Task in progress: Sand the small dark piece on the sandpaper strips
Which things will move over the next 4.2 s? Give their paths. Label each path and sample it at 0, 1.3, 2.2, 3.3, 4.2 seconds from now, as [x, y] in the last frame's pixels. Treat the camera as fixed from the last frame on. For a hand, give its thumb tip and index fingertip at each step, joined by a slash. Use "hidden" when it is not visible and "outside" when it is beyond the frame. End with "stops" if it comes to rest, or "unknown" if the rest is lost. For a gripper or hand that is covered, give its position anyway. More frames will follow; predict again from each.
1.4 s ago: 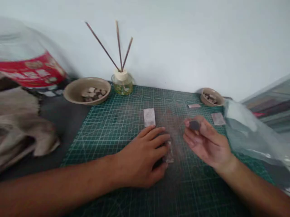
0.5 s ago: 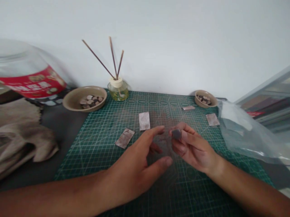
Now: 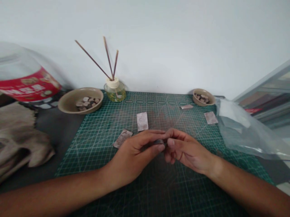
small dark flat piece: [163, 142] [161, 145] [154, 153] [162, 153] [163, 155]
gray sandpaper strip with dark backing: [211, 118] [211, 118] [164, 153] stops
left hand: [162, 146]/[168, 138] [161, 145]/[164, 144] [156, 160]/[161, 148] [158, 164]/[158, 150] [158, 165]/[157, 151]
right hand: [168, 142]/[164, 142] [166, 146]/[162, 145] [168, 157]/[164, 149] [167, 159]/[162, 162] [167, 159]/[164, 162]

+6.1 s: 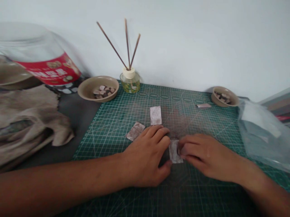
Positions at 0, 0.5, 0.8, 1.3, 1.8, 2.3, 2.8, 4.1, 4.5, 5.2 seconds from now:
small dark flat piece: [179, 150] [173, 148] [174, 151] [173, 140] [175, 136] [174, 137] [174, 137] [175, 147] [175, 147] [179, 143]
left hand: [170, 162]/[169, 148] [170, 162]/[169, 148] [171, 162]/[169, 148] [171, 161]/[171, 146] [170, 147]/[171, 135] [163, 132]/[157, 124] [170, 143]/[165, 133] [170, 159]/[169, 142] [169, 158]/[168, 143] [169, 153]/[168, 139]
right hand: [181, 155]/[179, 160] [180, 152]/[177, 155] [178, 156]/[176, 159] [177, 148]/[177, 147] [179, 142]/[177, 134] [198, 125]/[197, 120] [185, 138]/[186, 131] [173, 160]/[174, 156] [174, 159]/[175, 155] [177, 153]/[180, 148]

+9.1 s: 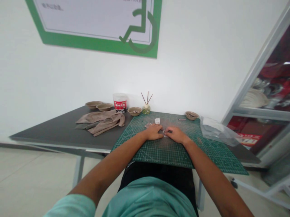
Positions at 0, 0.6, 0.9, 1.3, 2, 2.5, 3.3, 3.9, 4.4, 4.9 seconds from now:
small dark flat piece: [166, 132] [167, 129] [164, 130] [165, 131] [167, 134] [165, 132] [166, 131] [169, 125] [176, 119] [178, 120]
gray sandpaper strip with dark backing: [165, 134] [165, 134] [165, 134] [165, 134] [165, 134] [165, 134] [165, 134] [165, 134] [166, 131] [152, 132]
left hand: [163, 136]/[162, 131] [162, 136]/[162, 131] [163, 136]/[162, 131] [163, 136]/[163, 131] [163, 136]/[163, 131] [163, 136]/[163, 131] [164, 136]/[163, 130] [168, 129]/[169, 125] [169, 136]/[171, 128] [147, 137]/[152, 136]
right hand: [164, 134]/[165, 133] [165, 131]/[166, 131] [164, 132]/[165, 131] [164, 132]/[165, 132] [165, 135]/[166, 135] [164, 133]/[166, 133] [166, 132]/[167, 132] [169, 125]/[169, 126] [178, 118]/[176, 119] [179, 118]/[177, 119]

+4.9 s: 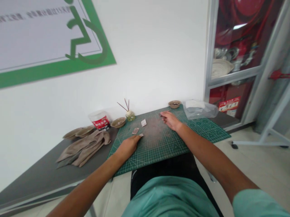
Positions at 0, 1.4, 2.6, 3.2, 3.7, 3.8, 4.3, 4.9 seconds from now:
small dark flat piece: [161, 115] [153, 124] [153, 126] [144, 122] stops
gray sandpaper strip with dark backing: [141, 136] [131, 129] stops
narrow pale sandpaper strip: [159, 114] [159, 114] [159, 114] [159, 114] [155, 120] [154, 121] [151, 127] [153, 126]
left hand: [136, 143]/[142, 140] [152, 126]/[153, 122] [154, 129]/[156, 127] [145, 121]/[146, 124] [146, 120]/[147, 123] [145, 120]/[146, 123] [143, 120]/[144, 122] [146, 121]/[145, 122]
right hand: [161, 112]/[159, 113] [153, 123]/[154, 124] [154, 130]/[157, 127] [160, 116]/[161, 114] [164, 118]/[164, 115] [163, 119]/[163, 116] [155, 130]/[156, 130] [154, 127]/[151, 123]

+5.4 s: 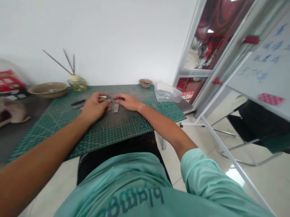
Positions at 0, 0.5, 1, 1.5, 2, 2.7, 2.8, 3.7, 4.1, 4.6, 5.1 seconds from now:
small dark flat piece: [110, 99] [111, 98] [117, 97] [115, 109] [116, 111] [115, 111] [116, 112] [118, 114] [118, 114] [115, 112] [114, 110]
left hand: [111, 102]/[109, 96] [112, 102]/[111, 99] [112, 108]/[115, 103] [115, 115]/[116, 106] [116, 117]/[115, 111] [115, 119]/[113, 111] stops
right hand: [115, 102]/[112, 100] [114, 101]/[109, 96] [118, 99]/[114, 97] [116, 111]/[114, 111] [117, 113]/[114, 114] [116, 112]/[115, 114] [117, 113]/[115, 114] [118, 115]/[119, 116] [117, 115]/[118, 116] [117, 114]/[117, 115] [116, 113]/[116, 113]

